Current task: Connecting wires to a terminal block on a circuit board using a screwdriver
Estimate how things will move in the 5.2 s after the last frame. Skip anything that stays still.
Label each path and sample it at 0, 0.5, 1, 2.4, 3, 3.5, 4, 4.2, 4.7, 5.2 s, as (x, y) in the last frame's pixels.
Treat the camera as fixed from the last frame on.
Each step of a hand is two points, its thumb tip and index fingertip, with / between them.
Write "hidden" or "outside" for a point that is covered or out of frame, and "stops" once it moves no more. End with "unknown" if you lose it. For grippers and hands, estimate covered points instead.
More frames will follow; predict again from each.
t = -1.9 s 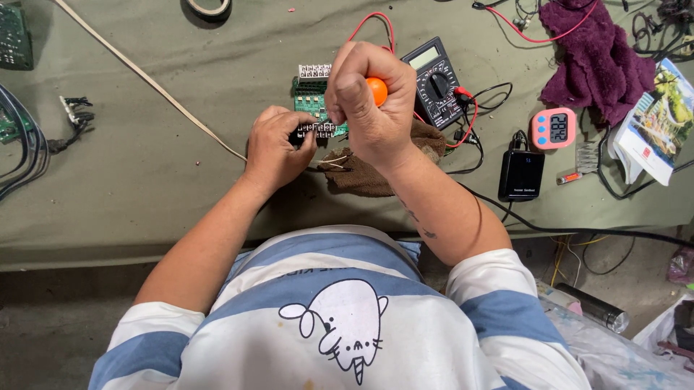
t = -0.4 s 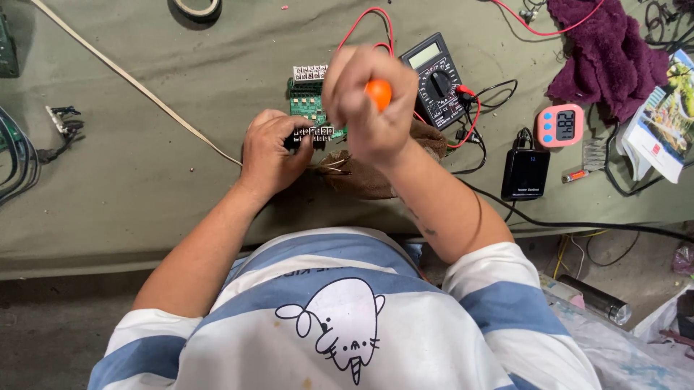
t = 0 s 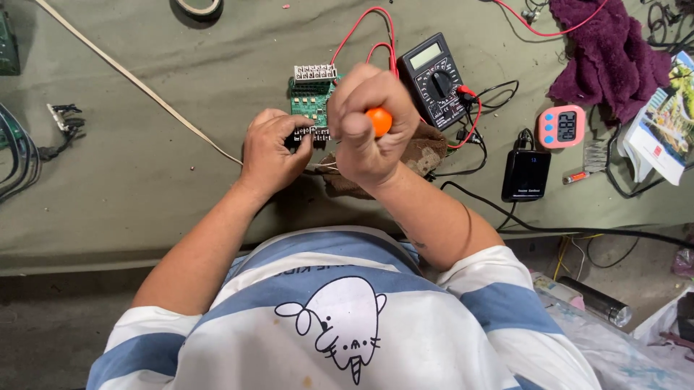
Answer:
orange and black screwdriver: (361, 124) (355, 115) (331, 127) (352, 118) (354, 114) (358, 101) (355, 121) (352, 116) (352, 111) (335, 110)
green circuit board with terminal blocks: (314, 105) (308, 104) (300, 75) (312, 104) (314, 104) (314, 105) (311, 103) (310, 103) (311, 104) (302, 103)
left hand: (306, 134)/(313, 124) (308, 135)/(311, 124) (304, 137)/(291, 146) (308, 134)/(312, 122) stops
right hand: (353, 120)/(348, 120) (325, 112)/(341, 126) (292, 125)/(304, 130) (352, 100)/(337, 114) (363, 90)/(341, 106) (375, 92)/(346, 83) (374, 112)/(343, 104) (366, 102)/(339, 100) (371, 90)/(344, 87) (318, 96)/(302, 96)

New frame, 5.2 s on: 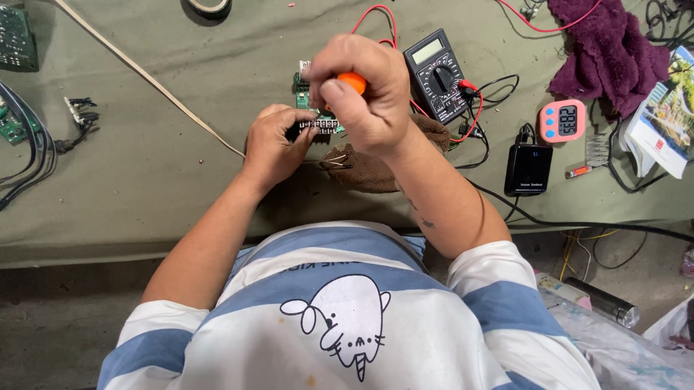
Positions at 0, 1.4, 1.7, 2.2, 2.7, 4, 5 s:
orange and black screwdriver: (340, 93) (350, 95) (348, 69) (350, 100) (374, 109) (387, 120) (363, 112)
green circuit board with terminal blocks: (307, 99) (309, 98) (318, 99) (321, 108) (327, 108) (328, 112) (323, 106)
left hand: (315, 128)/(315, 117) (315, 127)/(315, 117) (315, 127)/(314, 118) (312, 131)/(313, 115) (305, 128)/(311, 116) stops
right hand: (325, 79)/(309, 81) (332, 86)/(335, 106) (355, 28)/(337, 53) (346, 81)/(336, 102) (410, 63)/(388, 80) (386, 89)/(375, 105) (377, 70)/(365, 92)

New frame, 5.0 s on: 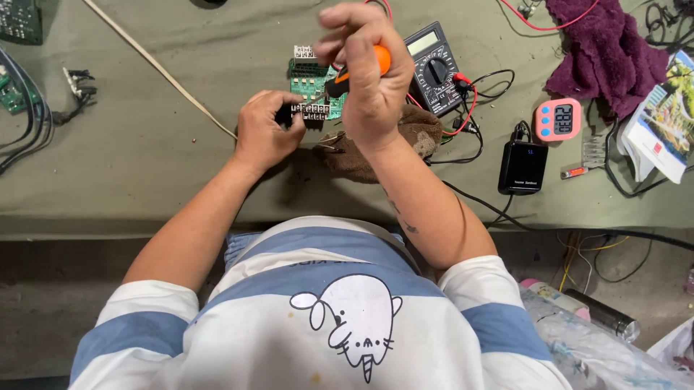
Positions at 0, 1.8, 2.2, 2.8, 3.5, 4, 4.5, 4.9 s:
orange and black screwdriver: (345, 81) (323, 84) (330, 87) (329, 86) (329, 81) (293, 94) (296, 105) (328, 84)
green circuit board with terminal blocks: (313, 86) (296, 94) (296, 94) (302, 92) (301, 87) (303, 67) (295, 66) (302, 93)
right hand: (357, 37)/(348, 63) (337, 72)/(299, 83) (349, 73)/(315, 83) (348, 73)/(312, 89) (344, 65)/(312, 91) (281, 108)/(266, 119) (295, 112)/(288, 87) (328, 71)/(319, 68)

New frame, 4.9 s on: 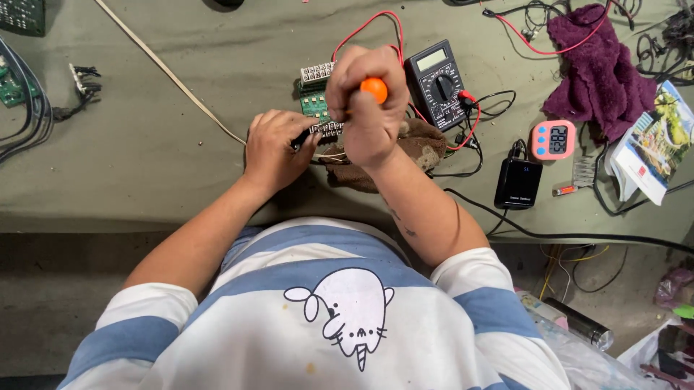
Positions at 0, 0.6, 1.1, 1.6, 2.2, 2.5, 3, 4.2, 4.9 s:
orange and black screwdriver: (357, 102) (356, 104) (369, 130) (367, 123) (366, 118) (369, 115) (359, 97) (331, 100) (362, 107)
right hand: (359, 90)/(348, 85) (372, 76)/(361, 73) (398, 102)/(380, 97) (388, 96)/(367, 105) (386, 90)/(364, 102) (385, 90)/(363, 102) (379, 60)/(360, 74) (312, 102)/(304, 106) (360, 93)/(345, 108)

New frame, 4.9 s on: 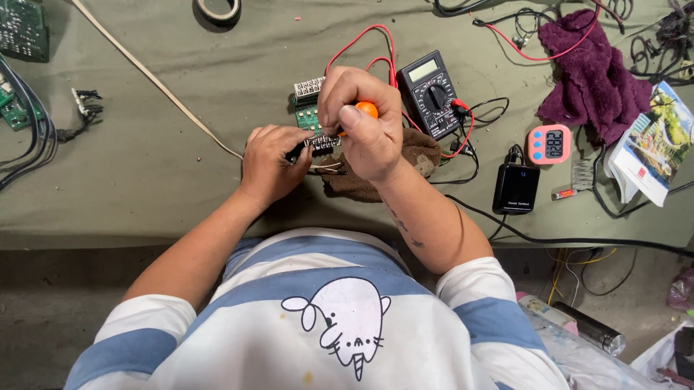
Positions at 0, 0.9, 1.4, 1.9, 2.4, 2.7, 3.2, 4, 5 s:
orange and black screwdriver: (347, 124) (348, 126) (348, 126) (346, 125) (346, 131) (357, 120) (346, 126) (411, 175) (385, 148)
left hand: (308, 146)/(312, 135) (308, 146)/(313, 135) (308, 146)/(312, 135) (309, 147)/(313, 136) (308, 146)/(313, 136) (309, 146)/(312, 135) (306, 154)/(313, 135) (288, 165)/(290, 154) (287, 157)/(295, 153)
right hand: (343, 112)/(332, 124) (343, 118)/(331, 130) (346, 117)/(333, 130) (343, 119)/(330, 132) (341, 120)/(323, 114) (378, 107)/(348, 101) (357, 115)/(333, 125) (429, 168)/(408, 169) (412, 141)/(408, 147)

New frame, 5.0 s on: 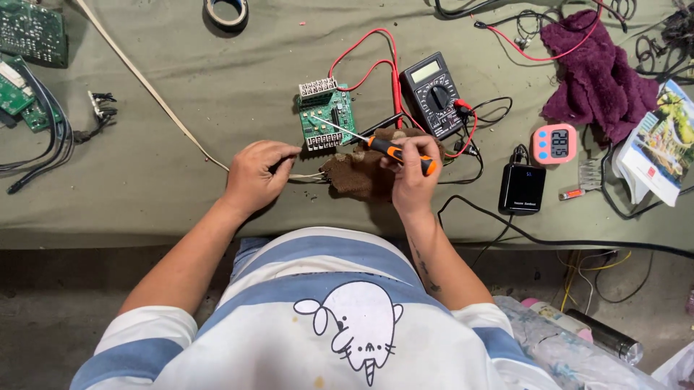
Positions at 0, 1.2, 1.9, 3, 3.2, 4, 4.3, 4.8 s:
orange and black screwdriver: (386, 147) (415, 164) (395, 168) (401, 168) (406, 165) (390, 180) (396, 170) (396, 166)
left hand: (290, 156)/(298, 152) (325, 142)/(324, 144) (306, 160)/(312, 155) (319, 150)/(331, 139) (316, 150)/(322, 144) (320, 153)/(315, 160) (325, 146)/(314, 148) (323, 145)/(315, 148)
right hand: (412, 140)/(410, 146) (444, 159)/(439, 162) (409, 164)/(411, 166) (419, 159)/(417, 166) (427, 157)/(424, 165) (400, 172)/(402, 176) (417, 165)/(414, 169) (417, 161)/(413, 166)

